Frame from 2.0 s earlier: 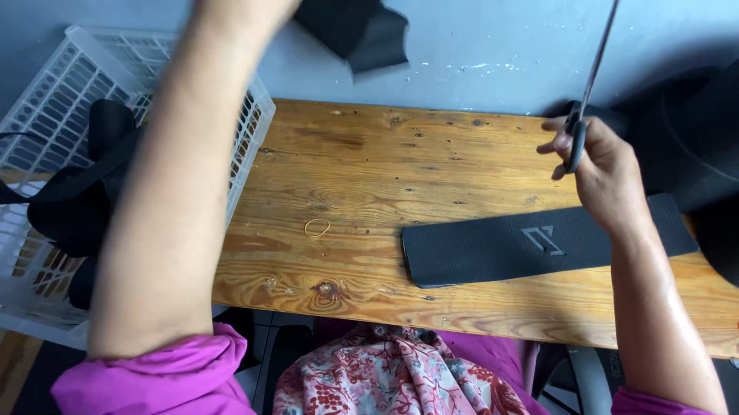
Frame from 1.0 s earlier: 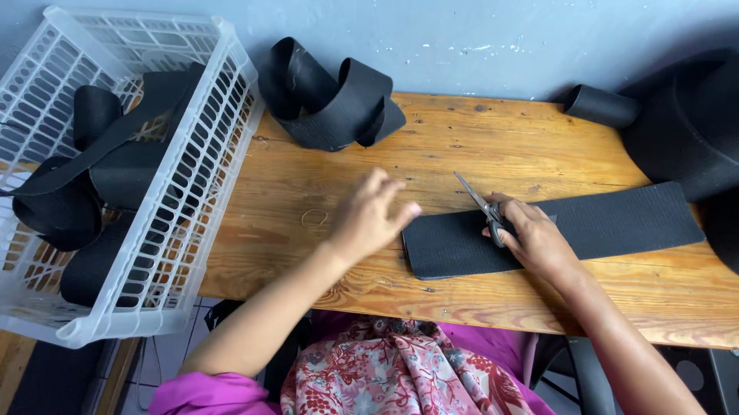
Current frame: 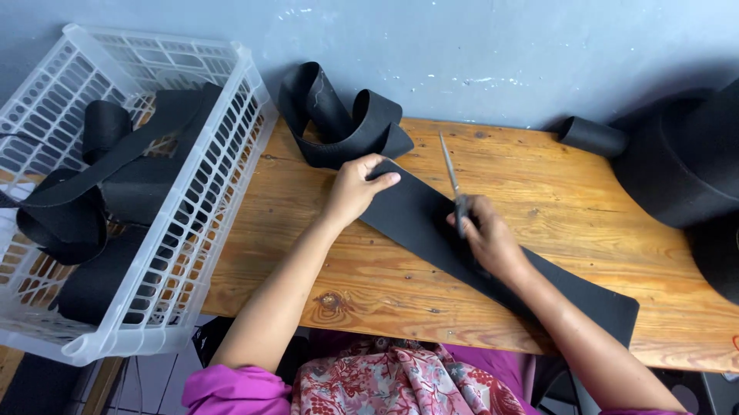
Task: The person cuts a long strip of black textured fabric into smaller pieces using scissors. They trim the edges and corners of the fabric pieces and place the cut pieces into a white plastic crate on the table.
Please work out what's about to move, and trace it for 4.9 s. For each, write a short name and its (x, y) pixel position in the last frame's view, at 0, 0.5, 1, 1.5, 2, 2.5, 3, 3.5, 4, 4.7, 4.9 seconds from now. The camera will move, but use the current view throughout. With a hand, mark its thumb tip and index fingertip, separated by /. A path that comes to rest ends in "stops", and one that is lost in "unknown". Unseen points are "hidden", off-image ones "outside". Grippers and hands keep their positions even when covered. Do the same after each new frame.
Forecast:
black-handled scissors: (456, 190) (426, 165) (419, 149) (450, 125) (451, 123) (450, 123) (450, 123) (430, 141) (424, 154) (443, 178) (440, 179)
flat layered black strip with logo: (487, 256) (490, 263) (490, 263) (492, 257) (491, 255) (490, 255) (491, 257) (495, 262) (496, 269) (492, 259) (491, 255)
left hand: (401, 176)/(399, 165) (409, 179)/(406, 160) (415, 187)/(409, 158) (405, 183)/(404, 155) stops
right hand: (455, 216)/(455, 211) (431, 189)/(435, 180) (424, 175)/(431, 168) (439, 154)/(445, 153) (439, 154)/(445, 154) (437, 154)/(443, 155) (437, 153)/(443, 155) (422, 168)/(432, 171) (417, 180)/(425, 179) (456, 213)/(468, 195) (455, 214)/(467, 191)

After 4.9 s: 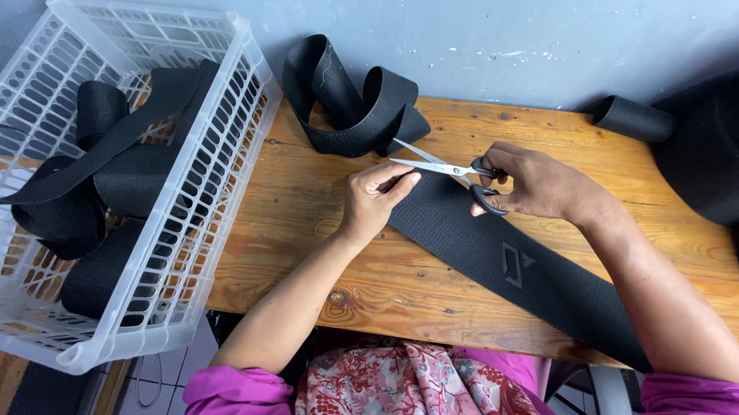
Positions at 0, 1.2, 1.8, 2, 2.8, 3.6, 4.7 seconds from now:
black-handled scissors: (457, 171) (487, 170) (503, 169) (504, 170) (505, 171) (502, 173) (503, 131)
flat layered black strip with logo: (516, 265) (537, 262) (554, 260) (555, 261) (556, 264) (555, 268) (557, 271)
left hand: (419, 174)/(421, 170) (443, 172)/(450, 162) (459, 172)/(466, 159) (461, 172)/(470, 161) (460, 175)/(470, 163) (463, 175)/(472, 169) (466, 171)/(474, 159)
right hand: (474, 210)/(487, 183) (509, 210)/(522, 176) (526, 211)/(535, 176) (527, 212)/(537, 178) (532, 213)/(543, 177) (526, 214)/(541, 183) (486, 171)/(490, 158)

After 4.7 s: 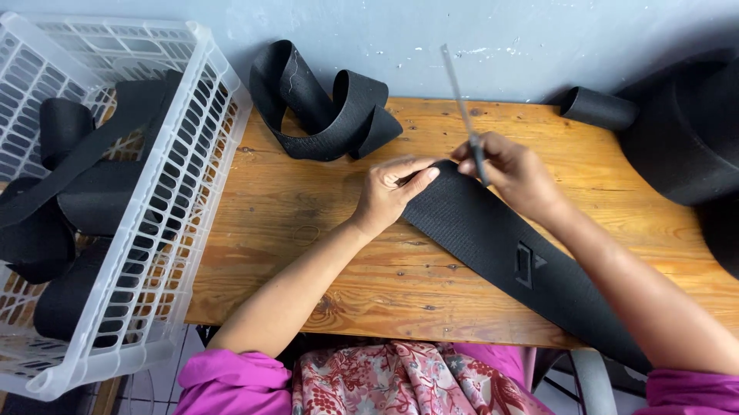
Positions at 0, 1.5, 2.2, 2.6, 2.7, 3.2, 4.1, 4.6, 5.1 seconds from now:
black-handled scissors: (471, 129) (425, 102) (729, 60) (576, 183) (584, 199) (543, 223) (537, 264) (533, 257) (521, 243)
flat layered black strip with logo: (528, 264) (465, 243) (435, 162) (386, 206) (391, 190) (416, 103) (408, 156) (395, 159) (398, 161)
left hand: (436, 170)/(443, 158) (439, 155)/(414, 184) (342, 201)/(331, 169) (311, 195)/(321, 169) (312, 172)/(323, 153) (406, 4)/(423, 0) (439, 248)/(427, 271) (447, 258)/(440, 249) (449, 267)/(440, 251)
right hand: (457, 169)/(460, 156) (478, 120)/(482, 90) (660, 101)/(687, 116) (538, 214)/(548, 217) (539, 221)/(548, 222) (497, 232)/(502, 230) (490, 269)/(500, 274) (503, 272)/(500, 273) (496, 268)/(498, 266)

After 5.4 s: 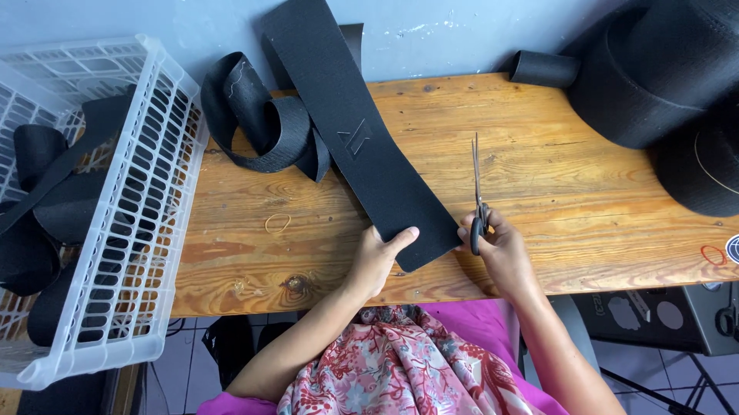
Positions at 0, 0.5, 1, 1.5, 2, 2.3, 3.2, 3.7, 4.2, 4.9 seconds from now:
black-handled scissors: (478, 198) (493, 198) (485, 200) (510, 180) (498, 206) (529, 195) (532, 213) (496, 219) (493, 216) (488, 215)
flat layered black strip with logo: (354, 137) (358, 148) (356, 149) (377, 152) (371, 156) stops
left hand: (418, 228)/(413, 219) (429, 236)/(423, 229) (438, 232)/(433, 235) (481, 194)/(479, 185) (490, 220)/(485, 209) (486, 218)/(486, 211) (488, 206)/(489, 199) (488, 200)/(488, 195) stops
right hand: (459, 229)/(465, 221) (472, 225)/(477, 222) (478, 228)/(491, 218) (520, 210)/(529, 194) (497, 228)/(510, 217) (505, 228)/(514, 223) (493, 240)/(494, 240) (464, 252)/(469, 255) (459, 250)/(466, 255) (455, 249)/(464, 256)

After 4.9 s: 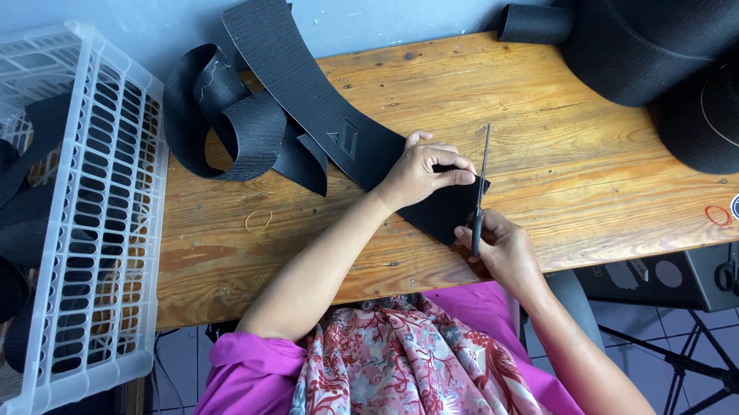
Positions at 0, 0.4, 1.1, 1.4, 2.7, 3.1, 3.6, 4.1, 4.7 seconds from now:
black-handled scissors: (479, 194) (484, 193) (490, 195) (494, 196) (501, 196) (500, 197) (508, 196) (502, 216) (496, 213)
right hand: (447, 232)/(457, 239) (453, 232)/(463, 238) (456, 231)/(464, 239) (456, 227)/(464, 239) (464, 229)/(472, 232) (464, 229)/(473, 233) (483, 232)/(489, 234) (492, 260)/(518, 253) (483, 256)/(514, 254)

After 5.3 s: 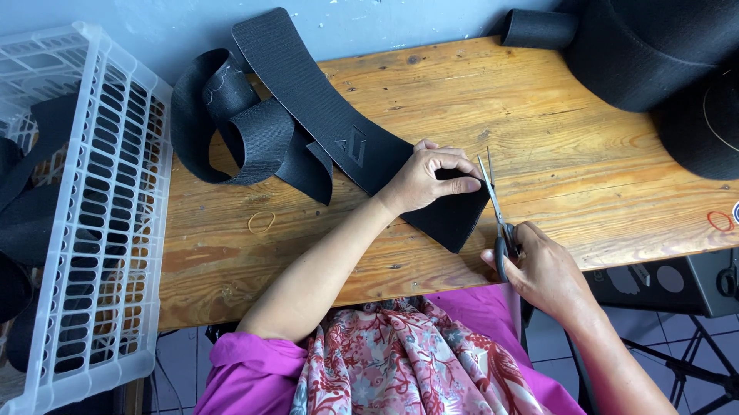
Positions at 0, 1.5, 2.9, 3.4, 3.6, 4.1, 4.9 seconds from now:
black-handled scissors: (498, 212) (503, 218) (515, 225) stops
left hand: (482, 186)/(483, 180) (480, 190)/(482, 187) (484, 200)/(483, 196) stops
right hand: (485, 256)/(513, 256) (493, 262)/(530, 260) (520, 272)/(553, 265) (518, 272)/(548, 268) (514, 269)/(545, 268) (515, 273)/(543, 267) (515, 266)/(539, 276)

